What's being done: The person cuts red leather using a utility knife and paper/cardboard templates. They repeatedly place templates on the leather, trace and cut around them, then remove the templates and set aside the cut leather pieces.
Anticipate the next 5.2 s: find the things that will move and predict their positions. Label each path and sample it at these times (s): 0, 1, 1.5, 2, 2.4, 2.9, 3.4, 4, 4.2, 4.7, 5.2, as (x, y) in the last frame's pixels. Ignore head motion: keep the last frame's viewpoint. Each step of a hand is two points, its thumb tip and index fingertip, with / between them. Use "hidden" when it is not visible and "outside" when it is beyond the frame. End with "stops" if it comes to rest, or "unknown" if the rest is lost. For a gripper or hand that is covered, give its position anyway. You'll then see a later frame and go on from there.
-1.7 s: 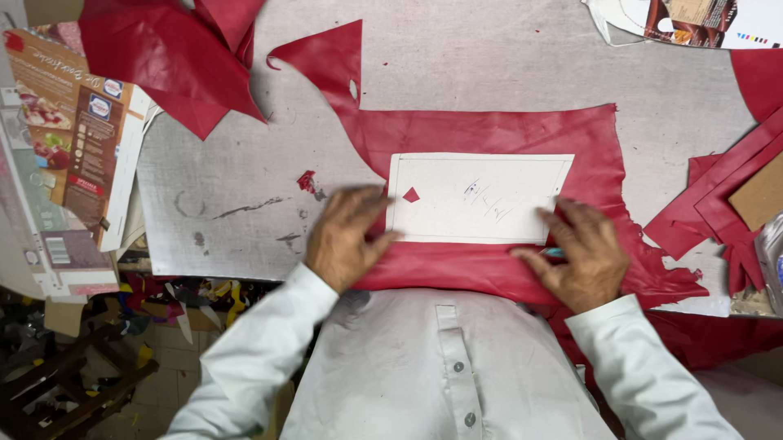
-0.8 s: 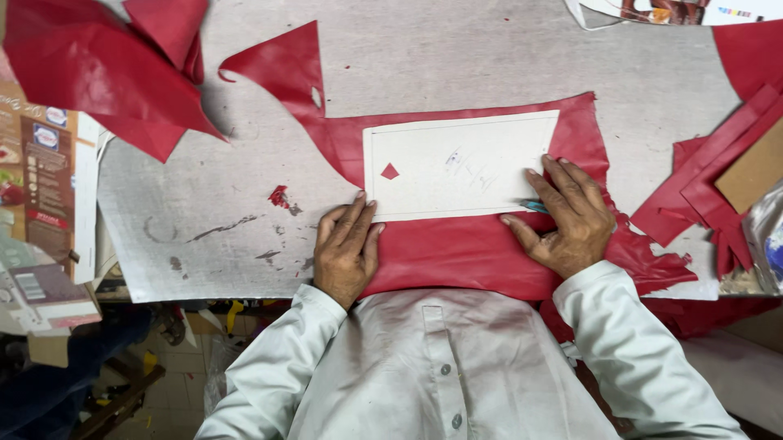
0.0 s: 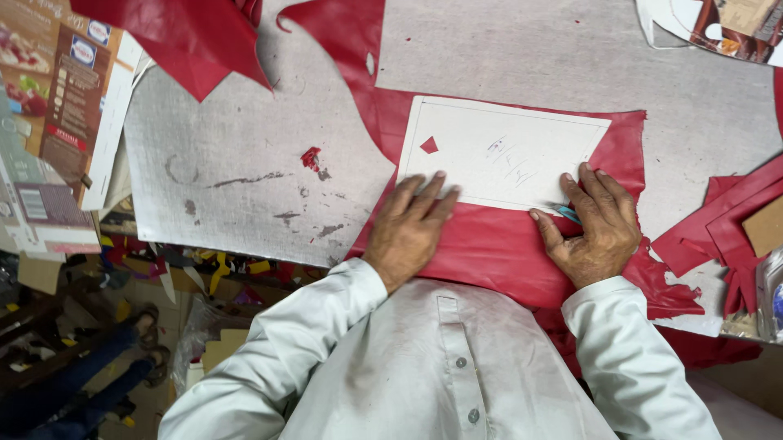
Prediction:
teal utility knife: (566, 213) (437, 104) (435, 49) (561, 119) (675, 126) (594, 159) (567, 209) (623, 234) (468, 211) (477, 211) (676, 241)
left hand: (435, 214)/(446, 189) (470, 211)/(469, 192) (465, 210)/(470, 186) (455, 210)/(469, 179) (454, 205)/(461, 180) (514, 200)/(582, 122) (516, 200)/(586, 119) (431, 164)/(501, 109) (413, 147)/(485, 95) (416, 154)/(495, 98) (408, 151)/(485, 106)
right hand: (538, 215)/(570, 187) (435, 178)/(408, 173) (442, 53)/(421, 50) (499, 105)/(478, 97) (691, 134)/(677, 133) (595, 142)/(617, 123) (566, 202)/(577, 180) (601, 241)/(600, 217) (493, 229)/(469, 209) (427, 217)/(410, 192) (640, 248)/(624, 218)

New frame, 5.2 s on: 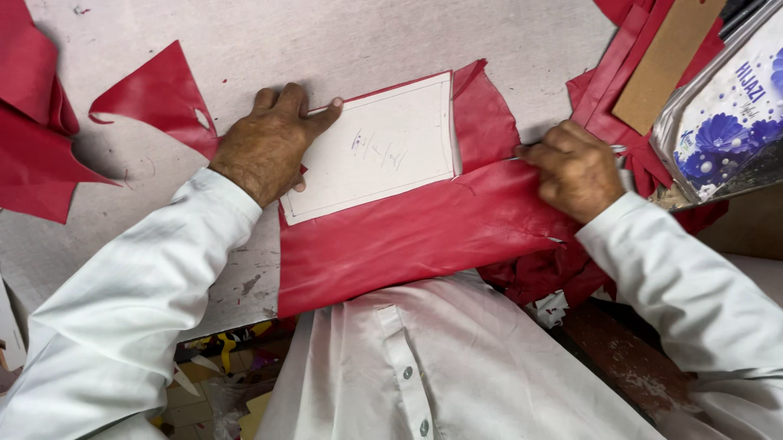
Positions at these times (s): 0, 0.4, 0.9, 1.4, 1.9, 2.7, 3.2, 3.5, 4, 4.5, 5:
white four-sided cardboard template with printed back: (371, 149) (371, 149) (371, 149) (287, 202) (372, 302) outside outside stops
teal utility knife: (569, 153) (536, 160) (470, 185) (409, 198) (475, 136) (464, 132) (410, 288) (414, 268) (567, 177) outside outside
glossy four-sided red leather panel: hidden hidden hidden (424, 133) (462, 74) (468, 62) (466, 69) (466, 69) (466, 69) (466, 69) (447, 95)
four-sided red leather panel with matte back: (43, 165) (43, 165) (43, 165) (43, 165) (43, 165) (43, 165) outside (335, 173) (402, 172) (441, 104) (451, 91)
left hand: (291, 179)/(339, 107) (298, 182)/(332, 95) (299, 160)/(329, 92) (230, 256)/(212, 220) (267, 295)/(284, 285) outside (3, 173)/outside (282, 223)/(255, 158) (367, 158)/(341, 154) (358, 82)/(346, 52) (366, 99)/(351, 96)
right hand: (544, 172)/(516, 152) (502, 122)/(517, 91) (498, 113)/(502, 105) (476, 119)/(487, 106) (504, 79)/(512, 79) (521, 68)/(532, 67) (416, 206)/(467, 147) (383, 218)/(382, 190) (458, 179)/(460, 162) (534, 63)/(533, 29) (537, 56)/(538, 9)

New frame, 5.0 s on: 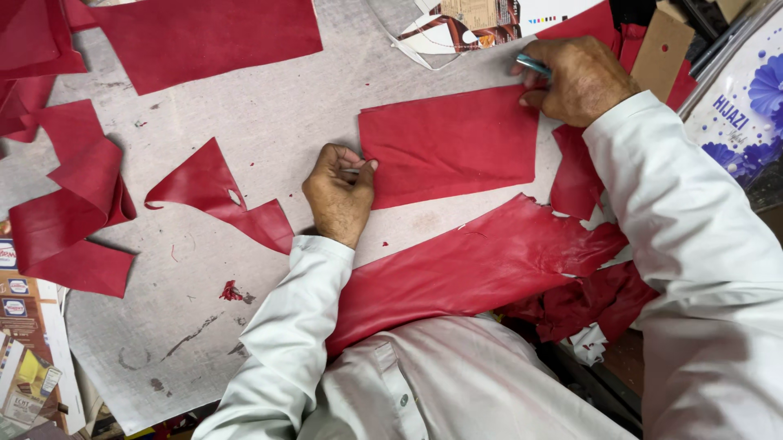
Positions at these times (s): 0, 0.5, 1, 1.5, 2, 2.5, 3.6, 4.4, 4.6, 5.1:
teal utility knife: (532, 65) (501, 203) (432, 252) (409, 226) (557, 204) (514, 166) (472, 71) stops
large ragged red leather hide: (459, 271) (459, 271) (459, 271) (459, 271) (440, 278) (384, 263) (349, 231) (334, 253) (344, 255) (344, 255)
glossy four-sided red leather panel: (441, 156) (426, 183) hidden hidden hidden hidden hidden hidden hidden hidden
four-sided red leather panel with matte back: (449, 147) (439, 186) hidden hidden hidden hidden hidden hidden hidden hidden
triangular red leather scrap with hooked tip: (210, 189) (210, 189) (210, 189) (247, 293) hidden hidden hidden hidden hidden hidden
leaf-shaped printed cardboard template: (489, 22) (489, 22) (489, 22) (489, 22) (489, 22) (489, 22) (489, 22) (489, 22) (489, 22) outside
left hand: (373, 163)/(359, 163) (435, 191)/(420, 135) unknown
right hand: (521, 112)/(516, 74) (477, 206)/(472, 187) (401, 244)/(415, 231) (418, 226)/(411, 206) (524, 217)/(551, 199) (494, 143)/(521, 141) (245, 318)/(229, 228) (319, 248)/(328, 151) (318, 247)/(328, 150) (442, 73)/(422, 8)

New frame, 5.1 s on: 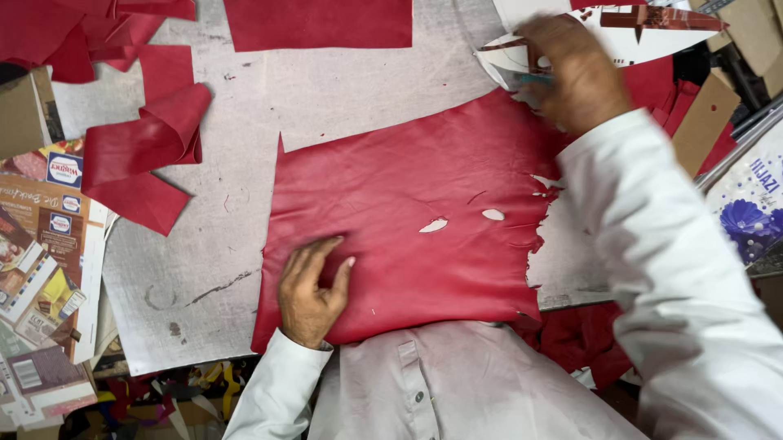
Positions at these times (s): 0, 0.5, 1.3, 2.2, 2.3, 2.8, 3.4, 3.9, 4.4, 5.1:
teal utility knife: (533, 78) (533, 78) (533, 78) (533, 78) (533, 78) (533, 78) (533, 78) (533, 78) (576, 93) (531, 88)
leaf-shaped printed cardboard template: (606, 39) (537, 56) (378, 173) (379, 165) (378, 165) (376, 163) (372, 165) (371, 165) (363, 163) (363, 163)
left hand: (350, 262)/(338, 240) (328, 263)/(293, 223) (305, 224)/(296, 204) (279, 222)/(285, 206) (277, 222)/(282, 204) (278, 223)/(285, 204) (362, 231)/(334, 193) (375, 239)/(340, 195) stops
right hand: (517, 87)/(517, 25) (534, 100)/(552, 36) (467, 148)/(464, 131) (477, 125)/(473, 120) (476, 125)/(472, 119) (477, 126)/(476, 118) (482, 132)/(476, 120) (482, 130)/(477, 121) (513, 76)/(505, 67) (556, 69)/(558, 69)

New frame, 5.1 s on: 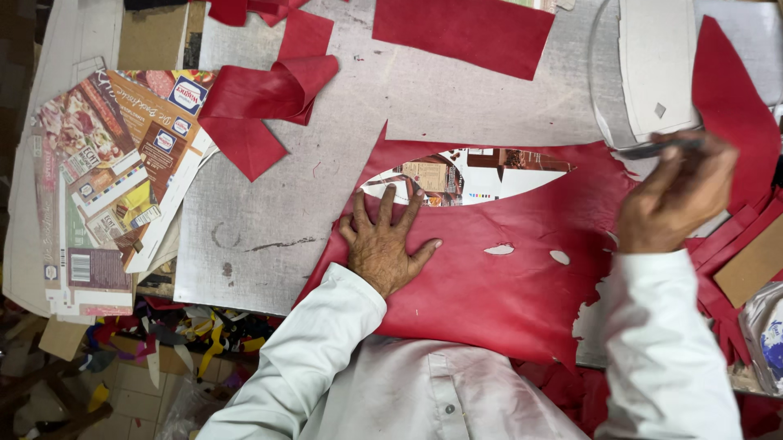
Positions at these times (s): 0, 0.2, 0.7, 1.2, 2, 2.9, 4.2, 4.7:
teal utility knife: (661, 148) (515, 184) (431, 145) (457, 144) (538, 153) (627, 205) (517, 210) (615, 171)
left hand: (438, 246)/(419, 194) (440, 245)/(421, 194) (446, 248)/(425, 207) (441, 247)/(420, 204) (436, 250)/(416, 200) (399, 191)/(410, 190) (430, 179)/(436, 181) (419, 171)/(434, 183)
right hand: (683, 138)/(686, 139) (524, 179)/(527, 171) (395, 191)/(371, 179) (413, 184)/(394, 168) (541, 157)/(533, 152) (634, 209)/(623, 192) (495, 236)/(474, 207) (586, 193)/(562, 181)

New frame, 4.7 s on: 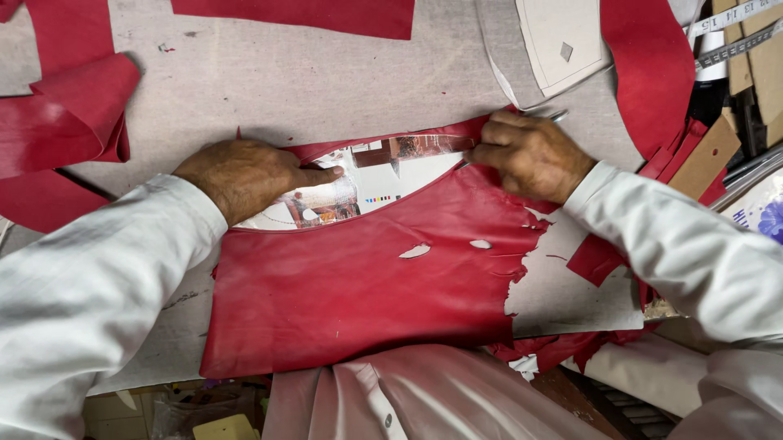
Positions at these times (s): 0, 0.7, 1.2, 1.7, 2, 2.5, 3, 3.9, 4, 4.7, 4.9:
teal utility knife: (526, 131) (438, 150) (551, 104) (611, 27) (688, 40) (427, 302) (426, 311) (430, 250) (503, 201) (487, 105) (457, 112)
leaf-shaped printed cardboard template: (355, 181) (383, 282) (399, 273) (399, 273) (399, 273) (399, 273) (379, 263) hidden hidden hidden hidden
leaf-shaped red leather piece: hidden (346, 177) (506, 41) (368, 269) (358, 272) (342, 220) outside hidden hidden hidden hidden
leaf-shaped red leather piece: (648, 67) (648, 67) (648, 67) outside outside (376, 174) outside hidden hidden hidden hidden
thin pointed red leather scrap: hidden hidden (476, 125) (476, 125) (476, 125) (476, 125) (476, 125) (476, 125) (476, 125) (426, 100) (401, 97)
left hand: (303, 179)/(330, 182) (349, 272)/(321, 213) (330, 263)/(237, 201) (363, 289)/(373, 242) (332, 279)/(352, 253) (346, 187)/(344, 146) outside outside unknown
right hand: (500, 161)/(472, 151) (419, 175)/(425, 126) (510, 98)/(508, 96) (587, 35)/(631, 0) (688, 30)/(684, 11) (404, 271)/(407, 257) (409, 315)/(420, 263) (442, 260)/(435, 236) (500, 221)/(501, 200) (464, 102)/(499, 51) (384, 115)/(388, 68)

